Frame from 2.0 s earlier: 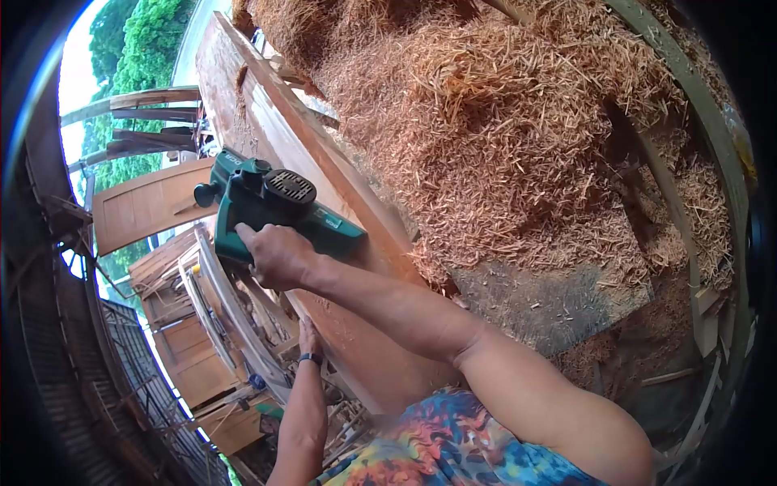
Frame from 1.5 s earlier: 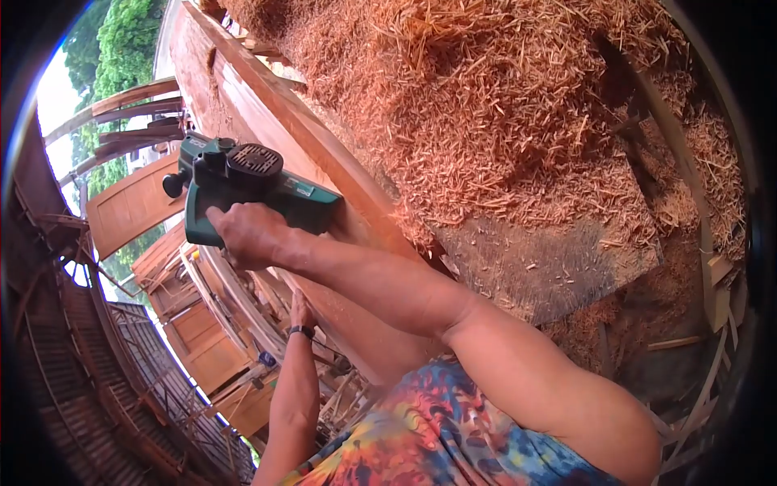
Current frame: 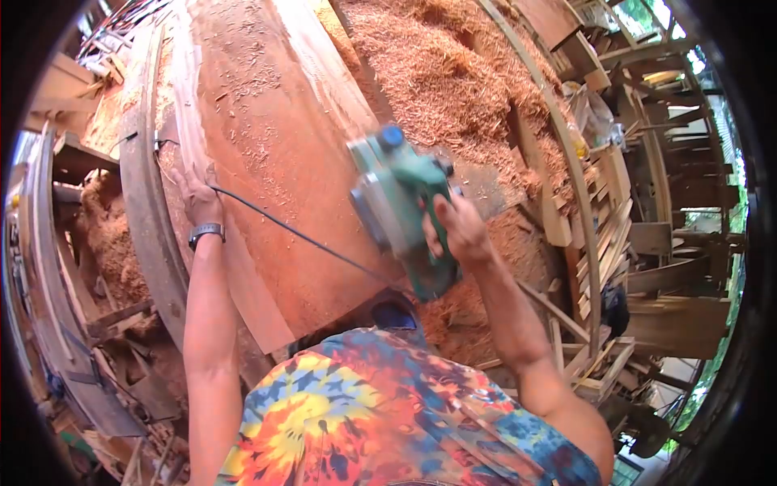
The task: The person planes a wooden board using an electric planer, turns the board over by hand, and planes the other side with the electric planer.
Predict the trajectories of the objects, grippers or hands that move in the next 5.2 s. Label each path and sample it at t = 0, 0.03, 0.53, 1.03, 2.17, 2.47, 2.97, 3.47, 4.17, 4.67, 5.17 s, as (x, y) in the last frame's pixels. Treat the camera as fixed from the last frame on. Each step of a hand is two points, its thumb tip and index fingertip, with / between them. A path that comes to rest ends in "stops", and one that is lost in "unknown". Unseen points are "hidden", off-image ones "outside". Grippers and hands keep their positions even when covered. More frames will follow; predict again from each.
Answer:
green electric planer: (404, 209) (411, 221) (409, 209) (337, 51) (392, 156) (407, 191) (437, 268) (348, 76) outside outside (345, 103)
black power cord: (303, 238) (309, 245) (328, 258) (320, 231) (307, 264) (305, 271) (334, 295) (314, 228) (244, 74) (235, 101) (257, 187)
right hand: (444, 194)/(423, 206) (452, 213)/(430, 223) (455, 215)/(436, 225) (347, 18)/(348, 43) unknown

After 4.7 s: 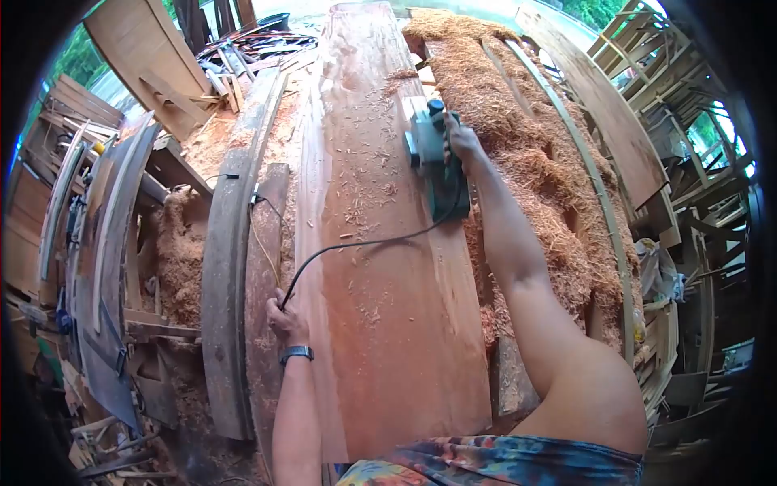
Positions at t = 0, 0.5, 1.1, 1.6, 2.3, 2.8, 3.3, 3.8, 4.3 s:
green electric planer: (437, 156) (461, 302) (459, 303) (463, 264) (437, 103) (403, 36) (402, 39) (430, 140) (432, 131)
black power cord: (358, 244) (365, 353) (350, 334) (332, 238) (355, 175) (351, 99) (355, 114) (342, 165) (361, 142)
left hand: (279, 290)/(286, 304) (290, 296)/(297, 296) (275, 268)/(271, 271) (270, 116)/(265, 128) (318, 69)/(317, 66) (326, 62)/(324, 60) (286, 47)/(291, 56) (305, 66)/(302, 67) (332, 71)/(318, 66)
right hand: (446, 113)/(445, 134) (505, 276)/(487, 294) (502, 293)/(487, 310) (504, 274)/(486, 297) (455, 95)/(450, 123) (411, 26)/(410, 38) (406, 20)/(406, 33) (455, 130)/(449, 159) (455, 116)/(450, 150)

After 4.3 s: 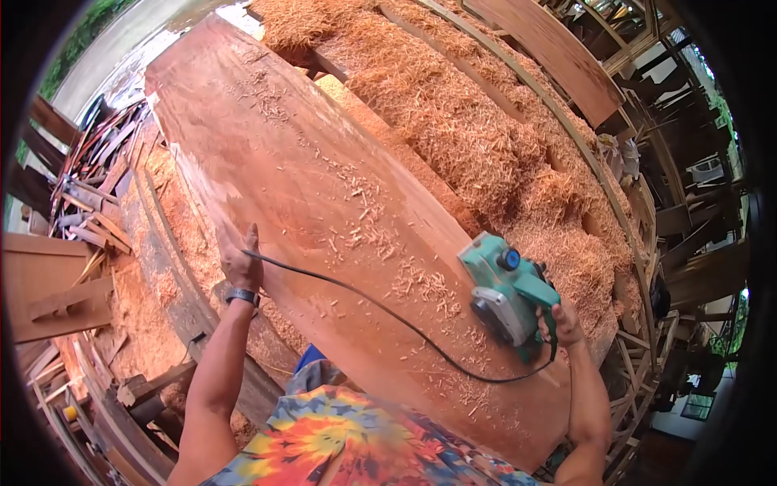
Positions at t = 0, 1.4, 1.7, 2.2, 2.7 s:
green electric planer: (510, 294) (482, 267) (552, 355) (498, 269) (352, 131)
black power cord: (407, 323) (341, 283) (412, 362) (425, 320) (354, 286)
left hand: (255, 226)/(220, 221) (180, 239)/(179, 227) (285, 272)/(229, 240) (290, 272)/(235, 242) (290, 272)/(236, 243)
right hand: (560, 304)/(541, 314) (524, 258)/(509, 272) (590, 356)/(569, 364) (542, 268)/(528, 288) (362, 90)/(380, 122)

